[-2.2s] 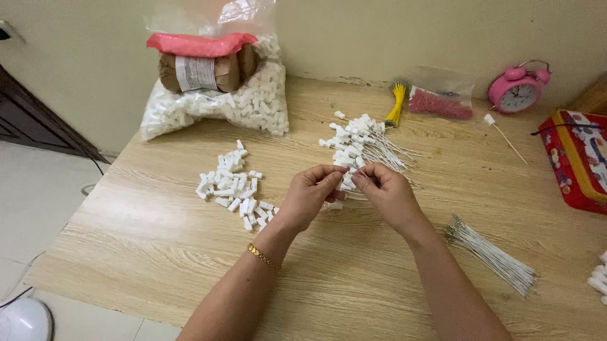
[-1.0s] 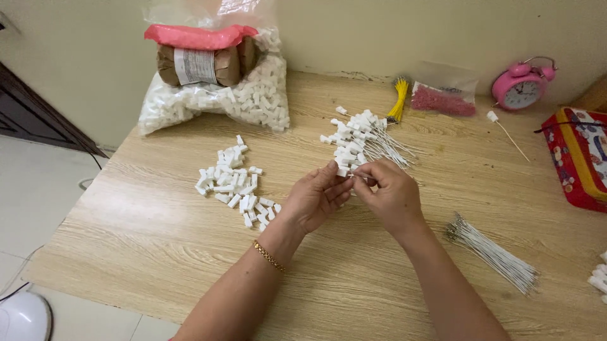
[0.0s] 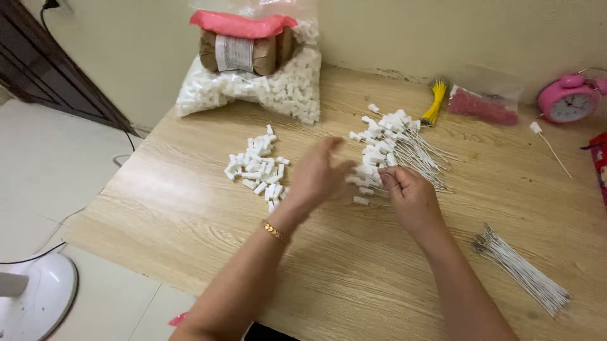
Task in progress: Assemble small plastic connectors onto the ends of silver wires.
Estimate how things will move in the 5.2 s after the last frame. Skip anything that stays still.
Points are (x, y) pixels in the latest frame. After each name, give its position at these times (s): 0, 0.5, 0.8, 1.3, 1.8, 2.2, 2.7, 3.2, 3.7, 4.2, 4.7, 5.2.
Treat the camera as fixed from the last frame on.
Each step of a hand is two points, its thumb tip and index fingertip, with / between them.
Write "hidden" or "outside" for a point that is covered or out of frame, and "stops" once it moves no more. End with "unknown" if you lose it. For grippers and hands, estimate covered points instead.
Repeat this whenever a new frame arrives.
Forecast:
white plastic connector: hidden hidden (354, 165) (373, 173) (373, 173) (373, 175) hidden hidden hidden hidden hidden hidden
white plastic connector: hidden hidden hidden hidden hidden hidden hidden (339, 161) (365, 168) (365, 174) (371, 175) (395, 184)
left hand: (357, 168)/(342, 144) (287, 161)/(284, 160) (350, 175)/(351, 161) (369, 175)/(370, 165) (365, 169)/(365, 164) (368, 177)/(365, 174) (297, 171)/(286, 161) (344, 170)/(343, 156) (365, 172)/(366, 161) (368, 177)/(369, 166) (369, 178)/(370, 169) (335, 152)/(329, 134)

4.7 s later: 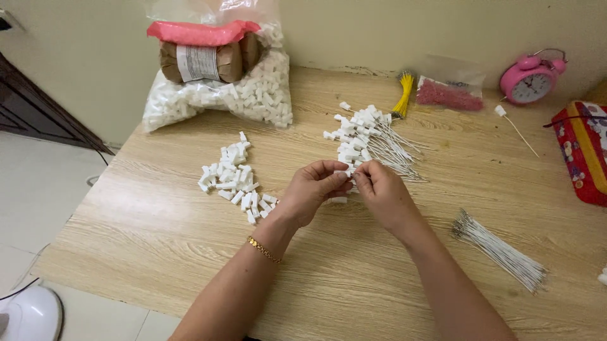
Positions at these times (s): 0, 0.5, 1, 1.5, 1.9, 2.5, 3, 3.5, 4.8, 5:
small bunch of silver wires: hidden hidden hidden hidden hidden (474, 229) (514, 197) (461, 184) (369, 169) (366, 169)
white plastic connector: (346, 172) (370, 179) (395, 187) (402, 188) (367, 161) hidden hidden hidden hidden hidden
white plastic connector: hidden hidden hidden hidden hidden (350, 187) (343, 186) (351, 188) (336, 171) (338, 173)
left hand: (343, 175)/(344, 166) (309, 153)/(301, 135) (243, 148)/(239, 150) (297, 182)/(296, 182) (317, 178)/(324, 169) (346, 192)/(351, 180) (337, 190)/(342, 178) (349, 197)/(349, 184) (332, 176)/(334, 163) (332, 179)/(336, 165)
right hand: (356, 177)/(356, 179) (355, 180)/(355, 177) (424, 181)/(422, 178) (414, 194)/(416, 191) (378, 169)/(380, 168) (476, 236)/(480, 230) (517, 205)/(515, 202) (455, 192)/(455, 203) (358, 180)/(359, 181) (353, 182)/(359, 184)

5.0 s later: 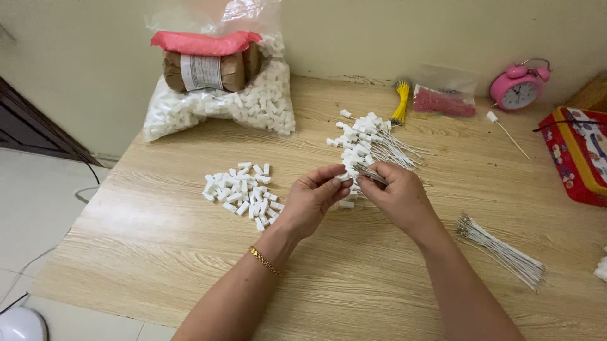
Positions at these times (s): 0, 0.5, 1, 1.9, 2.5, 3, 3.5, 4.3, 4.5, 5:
small bunch of silver wires: (371, 172) (367, 181) (362, 179) (384, 162) (383, 164) (379, 167) (376, 164) (369, 169) (370, 170) (383, 162)
left hand: (337, 183)/(340, 169) (344, 188)/(343, 174) (345, 188)/(344, 176) (303, 194)/(306, 188) (341, 160)/(341, 151) (342, 159)/(343, 155) (346, 161)/(342, 158) (349, 167)/(345, 165) (350, 171)/(344, 167) (267, 166)/(257, 165)
right hand: (359, 185)/(364, 186) (359, 189)/(362, 194) (360, 191)/(359, 192) (375, 171)/(378, 173) (370, 172)/(368, 170) (365, 175)/(370, 176) (370, 176)/(370, 175) (366, 179)/(365, 179) (368, 183)/(366, 185) (375, 171)/(376, 175)

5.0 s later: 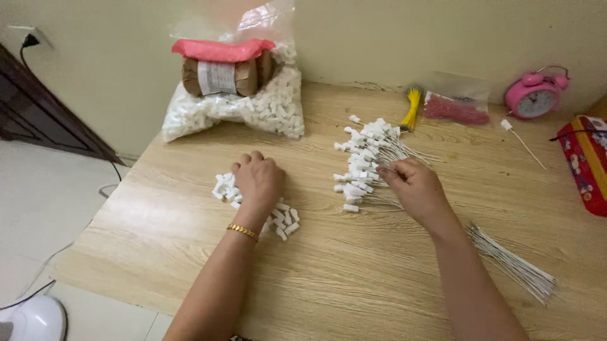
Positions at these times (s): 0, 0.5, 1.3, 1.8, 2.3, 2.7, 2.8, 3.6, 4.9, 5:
small bunch of silver wires: (391, 168) (395, 164) (388, 169) (390, 173) (380, 176) (377, 176) (377, 176) (396, 165) (390, 171) (390, 172)
left hand: (279, 171)/(270, 170) (361, 184)/(357, 177) (351, 166)/(350, 164) (347, 166)/(347, 164) (353, 169)/(351, 173) (358, 171)/(353, 174) (358, 174)/(353, 175) (262, 165)/(248, 166) (346, 173)/(349, 164) (347, 173)/(351, 166)
right hand: (383, 177)/(385, 181) (390, 168)/(385, 172) (376, 178)/(378, 177) (376, 180)/(377, 176) (368, 183)/(369, 181) (368, 184)/(375, 181) (371, 190)/(375, 188) (385, 172)/(386, 168) (377, 180)/(381, 178) (374, 179)/(378, 176)

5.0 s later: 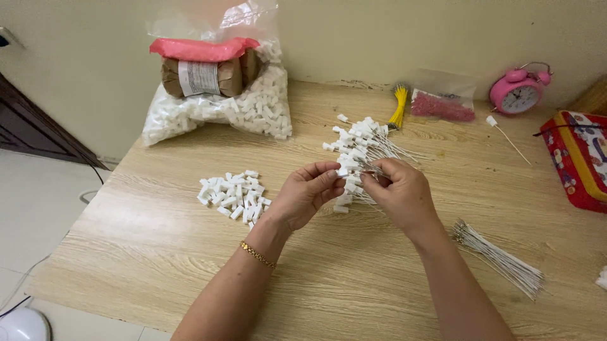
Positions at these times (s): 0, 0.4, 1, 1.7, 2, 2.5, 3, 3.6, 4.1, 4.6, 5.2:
small bunch of silver wires: (376, 171) (365, 177) (364, 178) (375, 165) (379, 163) (378, 171) (380, 167) (373, 170) (371, 174) (359, 179) (372, 164)
left hand: (332, 173)/(337, 165) (334, 172)/(340, 168) (337, 177)/(338, 172) (252, 176)/(252, 173) (264, 159)/(267, 154) (350, 170)/(353, 169) (344, 165)/(348, 163) (337, 160)/(341, 172) (332, 160)/(337, 171) (341, 164)/(338, 174) (263, 187)/(260, 184)
right hand: (359, 179)/(364, 176) (357, 185)/(356, 179) (355, 189)/(357, 188) (371, 170)/(369, 174) (367, 175)/(366, 171) (365, 177)/(364, 172) (365, 179)/(365, 177) (355, 178)/(360, 176) (360, 181)/(360, 177) (355, 186)/(354, 183) (367, 168)/(371, 168)

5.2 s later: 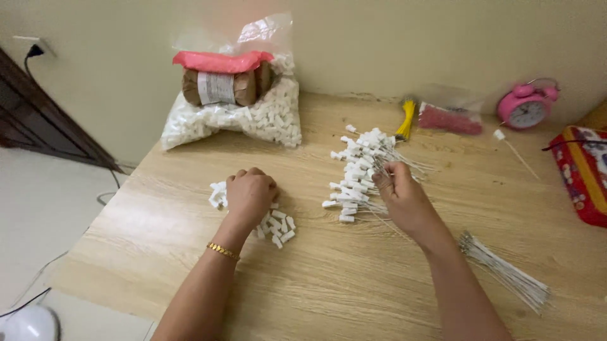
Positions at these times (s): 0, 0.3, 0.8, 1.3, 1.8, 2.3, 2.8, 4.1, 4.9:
small bunch of silver wires: (383, 170) (382, 175) (386, 175) (386, 177) (376, 182) (386, 171) (389, 174) (379, 181) (382, 181)
white plastic connector: hidden hidden (354, 169) (359, 173) (360, 180) hidden hidden hidden hidden
white plastic connector: hidden hidden hidden hidden hidden hidden (343, 165) (361, 174) (366, 179)
left hand: (276, 191)/(273, 188) (328, 169)/(328, 163) (343, 165)/(351, 159) (348, 169)/(354, 164) (351, 177)/(353, 168) (264, 186)/(259, 185) (343, 173)/(345, 157) (355, 171)/(352, 177) (362, 175)/(353, 179)
right hand: (378, 173)/(382, 174) (371, 183)/(371, 183) (374, 184)/(375, 180) (373, 185)/(372, 180) (371, 189)/(370, 191) (377, 174)/(381, 175) (373, 183)/(373, 177) (368, 187)/(370, 186) (379, 183)/(373, 189)

